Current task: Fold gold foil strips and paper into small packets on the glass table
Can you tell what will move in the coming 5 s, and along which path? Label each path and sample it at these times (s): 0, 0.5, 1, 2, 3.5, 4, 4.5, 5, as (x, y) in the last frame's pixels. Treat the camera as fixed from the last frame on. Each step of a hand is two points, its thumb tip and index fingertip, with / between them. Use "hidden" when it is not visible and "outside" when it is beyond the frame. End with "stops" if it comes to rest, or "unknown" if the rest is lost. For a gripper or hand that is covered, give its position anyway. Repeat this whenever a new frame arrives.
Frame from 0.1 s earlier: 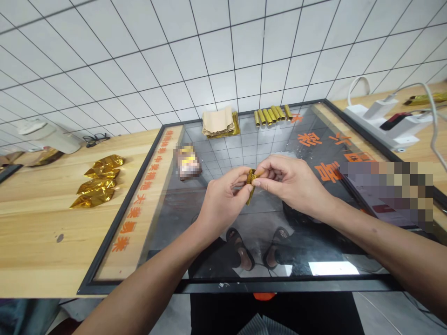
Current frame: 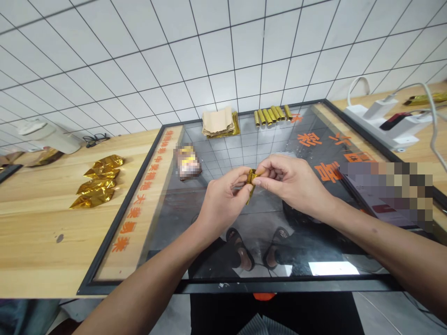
gold foil paper tube: (251, 183) (251, 186) (251, 187) (252, 186) (248, 196) (251, 194) (254, 185) (253, 184)
left hand: (251, 188)/(259, 176) (249, 186)/(254, 173) (251, 188)/(257, 177) (249, 187)/(258, 174) (244, 186)/(251, 176) (247, 188)/(252, 188) (248, 189)/(252, 192) (247, 189)/(252, 193)
right hand: (255, 181)/(259, 181) (257, 182)/(260, 182) (256, 181)/(261, 182) (257, 181)/(259, 182) (258, 188)/(259, 190) (261, 186)/(263, 187) (261, 185)/(261, 186) (258, 185)/(253, 179)

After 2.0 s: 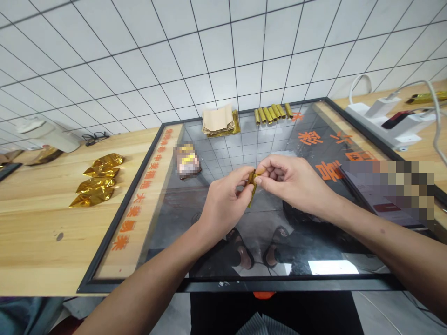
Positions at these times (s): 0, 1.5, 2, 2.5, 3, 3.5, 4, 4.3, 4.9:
gold foil paper tube: (252, 185) (249, 195) (251, 193) (255, 184) (254, 183) (249, 183) (253, 176) stops
left hand: (250, 186)/(258, 173) (244, 185)/(252, 175) (248, 187)/(253, 187) (249, 187)/(253, 190) (248, 187)/(253, 192) (249, 190)/(253, 181) (250, 182)/(252, 177) (251, 181)/(251, 180) (250, 180)/(251, 182)
right hand: (257, 179)/(259, 181) (258, 187)/(259, 189) (262, 184)/(263, 186) (262, 184)/(262, 185) (258, 184)/(254, 177) (256, 181)/(253, 175) (255, 182)/(253, 174) (255, 185)/(250, 177) (255, 185)/(255, 179)

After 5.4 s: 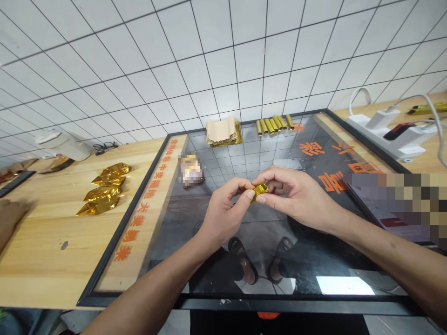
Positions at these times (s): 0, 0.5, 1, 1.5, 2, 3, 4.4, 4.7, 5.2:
gold foil paper tube: (258, 190) (250, 191) (250, 178) (250, 173) (249, 177) (246, 180) (245, 181) (247, 177) (246, 177)
left hand: (253, 191)/(254, 193) (256, 194)/(251, 185) (245, 186)/(235, 170) (236, 175)/(228, 176) (237, 176)/(230, 179) (239, 180)/(229, 188) (235, 178)/(229, 177) (238, 180)/(233, 170) (238, 179)/(229, 174)
right hand: (256, 197)/(254, 189) (258, 193)/(259, 187) (266, 182)/(270, 177) (269, 179)/(270, 178) (269, 181)/(266, 184) (270, 185)/(262, 188) (267, 189)/(261, 192) (267, 185)/(265, 187) (266, 185)/(264, 186)

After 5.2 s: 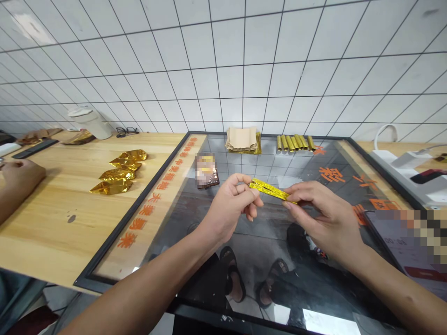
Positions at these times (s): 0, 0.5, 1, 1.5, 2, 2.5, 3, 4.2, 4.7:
gold foil paper tube: (269, 190) (271, 189) (272, 190) (271, 192) (267, 195) (268, 195) (272, 191) (276, 197) (276, 198)
left hand: (262, 191)/(252, 183) (261, 186)/(256, 178) (261, 188)/(256, 177) (263, 191)/(256, 184) (259, 194)/(255, 188) (259, 192)/(254, 186) (267, 195)/(263, 186) (269, 199)/(268, 193) (272, 201)/(269, 192)

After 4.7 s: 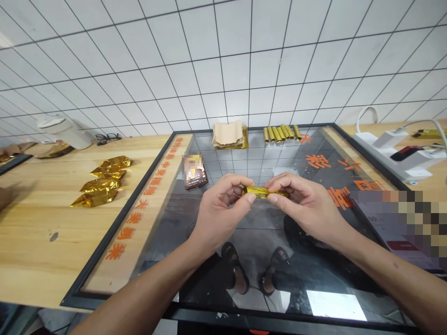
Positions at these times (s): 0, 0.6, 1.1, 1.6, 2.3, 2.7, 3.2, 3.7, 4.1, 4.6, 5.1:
gold foil paper tube: (261, 192) (264, 190) (265, 191) (264, 195) (261, 193) (261, 197) (261, 201) (260, 201) (263, 199) (264, 199) (268, 194)
left hand: (256, 195)/(254, 186) (251, 192)/(246, 190) (251, 192)/(246, 192) (256, 195)/(251, 189) (260, 200)/(254, 183) (254, 195)/(255, 190) (254, 200)/(256, 197) (259, 200)/(258, 197) (261, 200)/(260, 195) (262, 202)/(259, 193) (257, 195)/(253, 192)

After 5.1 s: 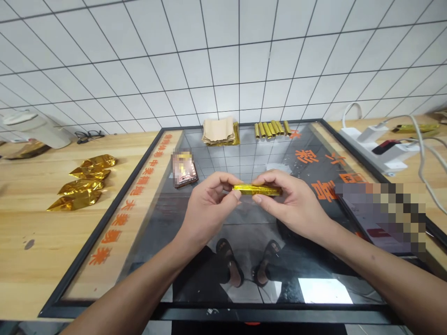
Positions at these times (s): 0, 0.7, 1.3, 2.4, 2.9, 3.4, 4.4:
left hand: (245, 191)/(242, 188) (253, 196)/(246, 184) (250, 191)/(247, 182) (253, 196)/(251, 192) (252, 194)/(249, 192) (246, 188)/(244, 186) (245, 194)/(249, 187)
right hand: (257, 196)/(255, 189) (257, 193)/(255, 192) (257, 196)/(255, 193) (256, 197)/(257, 190) (255, 196)/(255, 181) (269, 185)/(269, 177) (257, 195)/(252, 190)

